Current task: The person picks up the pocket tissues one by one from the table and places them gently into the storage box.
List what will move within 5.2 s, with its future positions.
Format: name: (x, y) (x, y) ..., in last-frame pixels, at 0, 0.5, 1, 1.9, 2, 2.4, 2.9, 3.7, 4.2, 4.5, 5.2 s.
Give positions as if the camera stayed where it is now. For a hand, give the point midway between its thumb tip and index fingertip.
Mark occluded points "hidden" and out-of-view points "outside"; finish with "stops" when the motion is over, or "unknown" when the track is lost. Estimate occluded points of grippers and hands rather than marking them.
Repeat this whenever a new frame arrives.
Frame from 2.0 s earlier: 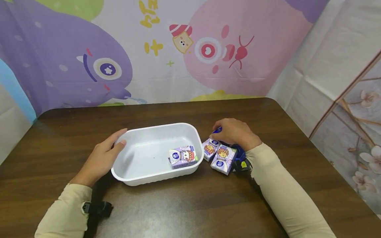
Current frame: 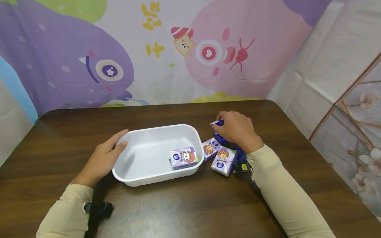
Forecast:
dark blue pocket tissue pack: (220, 132) (219, 130) (217, 128) (210, 126) (210, 126) (207, 127) (206, 127) (203, 127) (198, 127) (195, 127) (187, 130)
right hand: (212, 124) (213, 121) (212, 119) (207, 118) (206, 118) (206, 118) (205, 118) (201, 119) (196, 119) (194, 120) (185, 126)

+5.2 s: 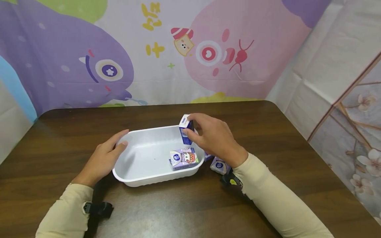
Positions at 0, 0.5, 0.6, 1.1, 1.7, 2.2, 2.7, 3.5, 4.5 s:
dark blue pocket tissue pack: (186, 130) (185, 135) (186, 136) (185, 138) (185, 139) (181, 139) (178, 141) (174, 146) (174, 146)
right hand: (185, 126) (182, 132) (182, 133) (181, 137) (179, 139) (175, 140) (174, 140) (177, 141) (185, 132)

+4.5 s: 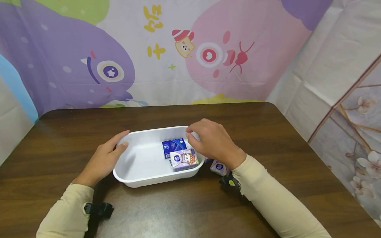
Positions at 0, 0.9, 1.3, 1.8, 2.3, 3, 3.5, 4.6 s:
right hand: (185, 133) (195, 131) (200, 133) (203, 136) (211, 140) (216, 147) (214, 152) (215, 152)

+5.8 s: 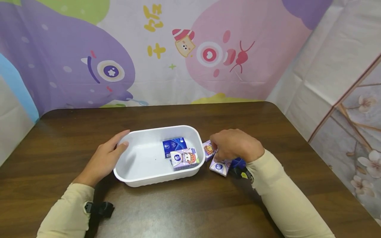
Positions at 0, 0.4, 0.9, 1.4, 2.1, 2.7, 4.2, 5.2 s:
lilac tissue pack with yellow cartoon character: (220, 165) (218, 164) (215, 163) (213, 162) (214, 158) (216, 152) (211, 126) (204, 128)
right hand: (213, 154) (212, 153) (208, 152) (206, 150) (206, 145) (208, 137) (216, 115) (211, 117)

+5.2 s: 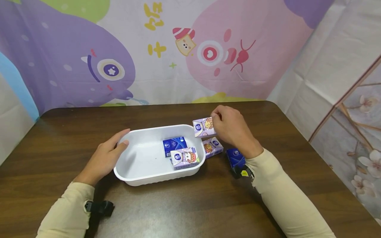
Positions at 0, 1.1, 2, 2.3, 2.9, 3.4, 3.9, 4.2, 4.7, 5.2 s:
lilac tissue pack with yellow cartoon character: (204, 127) (194, 135) (185, 139) (182, 140) (179, 140) stops
lilac tissue pack with orange cartoon character: (213, 147) (213, 147) (213, 147) (213, 147) (213, 147) (213, 147) (213, 147) (213, 147) (213, 147) (201, 150)
right hand: (211, 117) (198, 123) (190, 129) (188, 130) (185, 131) (185, 133) (193, 131) (200, 134) (202, 139) (204, 142)

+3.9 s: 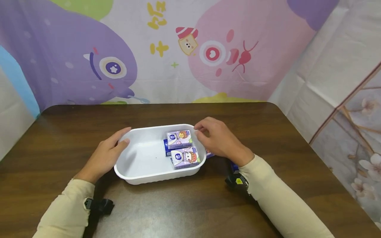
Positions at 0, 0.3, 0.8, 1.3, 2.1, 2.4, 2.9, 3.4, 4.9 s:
lilac tissue pack with orange cartoon character: (210, 154) (210, 154) (210, 154) (207, 149) (209, 149) (208, 148) (209, 147) stops
right hand: (194, 131) (201, 133) (203, 139) (205, 142) (210, 144) stops

